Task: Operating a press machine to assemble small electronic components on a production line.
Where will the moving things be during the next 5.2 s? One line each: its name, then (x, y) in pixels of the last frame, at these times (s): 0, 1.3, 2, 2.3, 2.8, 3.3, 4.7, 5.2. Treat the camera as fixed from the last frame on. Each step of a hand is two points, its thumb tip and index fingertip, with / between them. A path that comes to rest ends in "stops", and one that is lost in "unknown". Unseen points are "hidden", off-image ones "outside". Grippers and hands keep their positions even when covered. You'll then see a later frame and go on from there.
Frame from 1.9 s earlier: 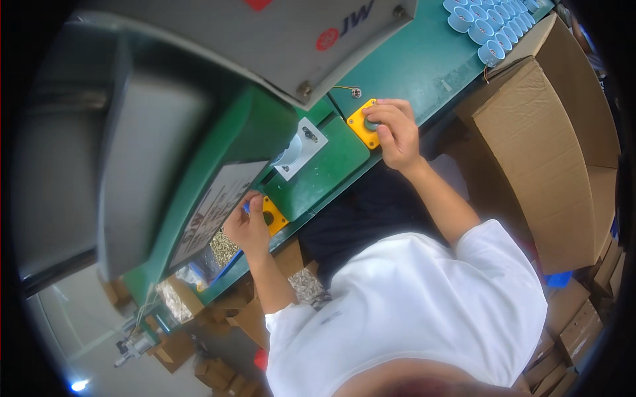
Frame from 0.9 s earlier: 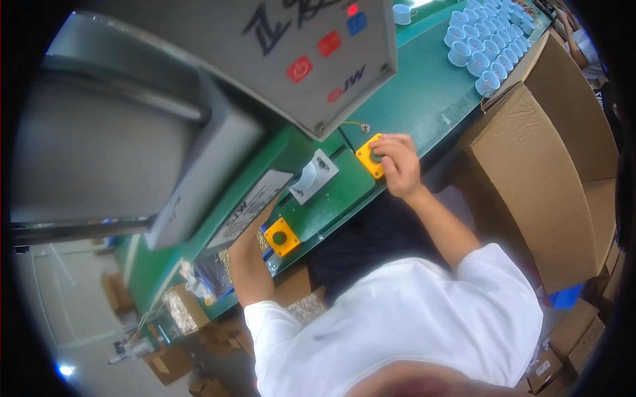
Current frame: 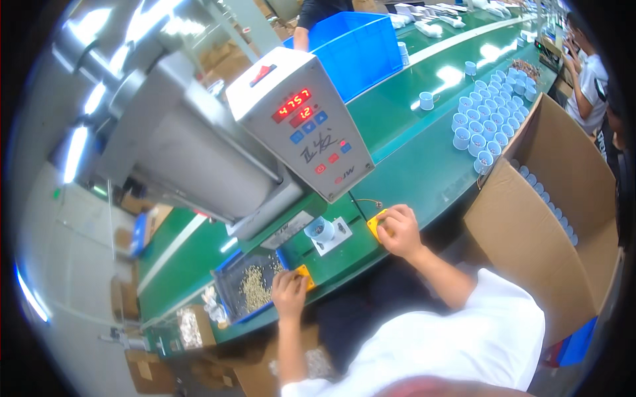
light blue plastic cup housing: (320, 230) (320, 230) (320, 230) (320, 230) (328, 223) (382, 134) hidden hidden
light blue plastic cup housing: (461, 139) (461, 139) (461, 139) (461, 139) (461, 139) (461, 139) (312, 224) (315, 232)
left hand: (302, 278)/(298, 276) (307, 281)/(301, 273) (272, 285)/(272, 283) (269, 284)/(268, 282) (269, 284)/(267, 281) (269, 286)/(268, 285) (267, 282)/(265, 281) (301, 288)/(302, 286)
right hand: (383, 227)/(384, 224) (384, 226)/(387, 221) (388, 227)/(388, 218) (375, 223)/(373, 206) (331, 235)/(337, 202) (382, 141)/(394, 125) (316, 234)/(319, 203) (388, 222)/(390, 222)

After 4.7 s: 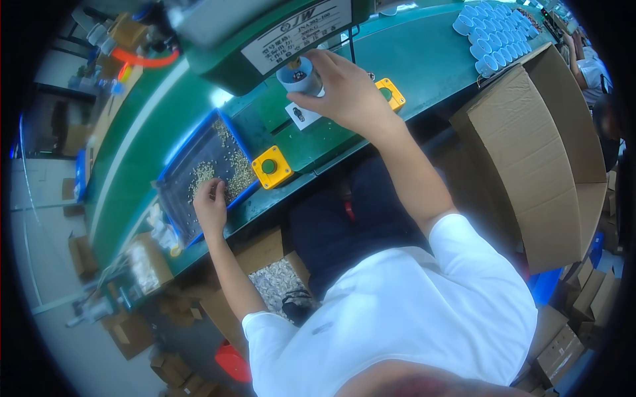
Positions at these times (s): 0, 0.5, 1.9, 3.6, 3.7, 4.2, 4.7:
light blue plastic cup housing: (299, 77) (305, 87) (305, 87) (305, 87) (305, 87) (305, 87) (309, 91)
left hand: (221, 182)/(218, 182) (269, 183)/(270, 180) (274, 112)/(268, 106) (256, 170)/(250, 162) (231, 183)/(225, 178) (219, 179)/(218, 178) (222, 181)/(220, 180)
right hand: (296, 99)/(303, 58) (386, 96)/(387, 97) (390, 99)/(386, 86) (385, 104)/(384, 96) (375, 102)/(375, 93) (386, 99)/(382, 92) (308, 111)/(317, 71)

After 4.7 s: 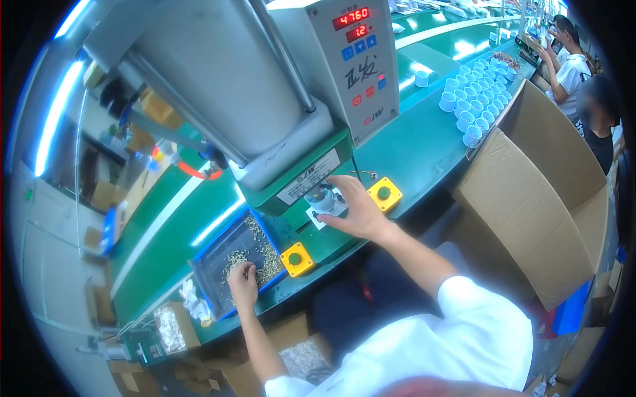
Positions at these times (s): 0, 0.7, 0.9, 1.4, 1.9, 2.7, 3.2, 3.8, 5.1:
light blue plastic cup housing: (448, 101) (448, 101) (448, 101) (400, 120) (326, 197) (323, 195) stops
left hand: (252, 267)/(251, 266) (253, 268)/(250, 266) (253, 272)/(250, 270) (251, 267)/(249, 263) (254, 265)/(251, 262) (255, 266)/(252, 265) (267, 264)/(265, 261) (297, 250)/(297, 248) (307, 197)/(300, 194)
right hand: (323, 212)/(328, 179) (368, 109)/(376, 98) (396, 100)/(403, 87) (401, 132)/(409, 116) (326, 210)/(328, 181) (321, 207)/(324, 179) (377, 192)/(378, 184) (384, 187)/(382, 181) (385, 186)/(381, 181)

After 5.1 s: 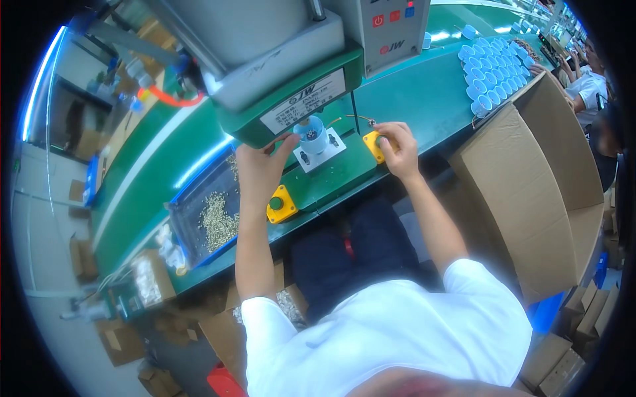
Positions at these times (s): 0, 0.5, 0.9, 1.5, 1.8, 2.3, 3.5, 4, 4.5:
light blue plastic cup housing: (311, 134) (311, 134) (311, 134) (311, 134) (311, 134) (311, 134) (311, 134) (396, 59) hidden
left hand: (297, 135)/(290, 132) (315, 131)/(304, 126) (317, 126)/(309, 124) (297, 133)/(290, 125) (270, 195)/(264, 187) (257, 202)/(253, 198) (237, 219)/(234, 217) stops
right hand: (384, 138)/(381, 131) (384, 138)/(381, 131) (386, 138)/(383, 131) (380, 142)/(379, 136) (377, 151)/(375, 146) (375, 147)/(378, 135) (312, 149)/(322, 112) (380, 68)/(394, 54) (460, 100)/(463, 82)

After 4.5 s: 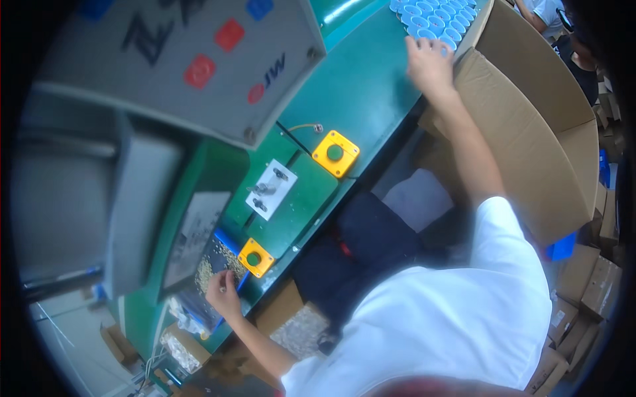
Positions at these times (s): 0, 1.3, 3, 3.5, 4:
light blue plastic cup housing: (441, 52) (254, 183) (267, 164) stops
left hand: (230, 272)/(227, 272) (228, 269)/(225, 270) (229, 243)/(225, 241) (227, 239)/(223, 239) (260, 230)/(259, 228)
right hand: (411, 58)/(409, 38) (261, 200)/(248, 161) unknown

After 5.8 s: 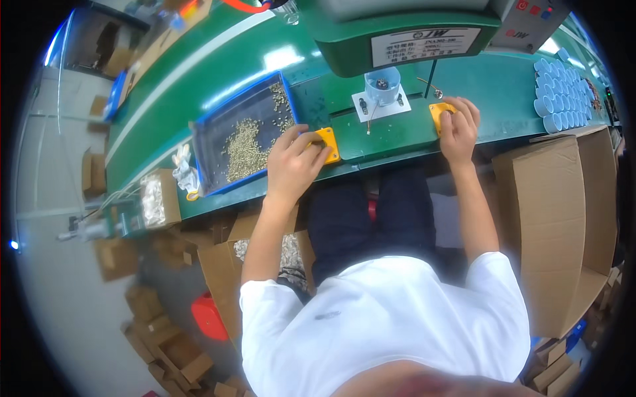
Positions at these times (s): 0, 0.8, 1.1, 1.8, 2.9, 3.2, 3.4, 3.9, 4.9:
light blue plastic cup housing: (383, 85) (383, 85) (383, 85) (383, 85) (383, 85) (383, 85) (383, 85) (383, 85) (453, 31)
left hand: (323, 146)/(317, 142) (322, 142)/(316, 137) (320, 141)/(313, 137) (322, 147)/(316, 145) (306, 147)/(303, 140) (274, 141)/(270, 131) (274, 153)/(270, 150) (276, 148)/(273, 145) (251, 149)/(250, 149)
right hand: (446, 114)/(443, 110) (608, 212)/(608, 195) (559, 282)/(564, 253) (435, 122)/(438, 113) (441, 121)/(442, 111) (563, 250)/(571, 236) (566, 316)/(569, 314) (472, 194)/(473, 188) (427, 35)/(443, 28)

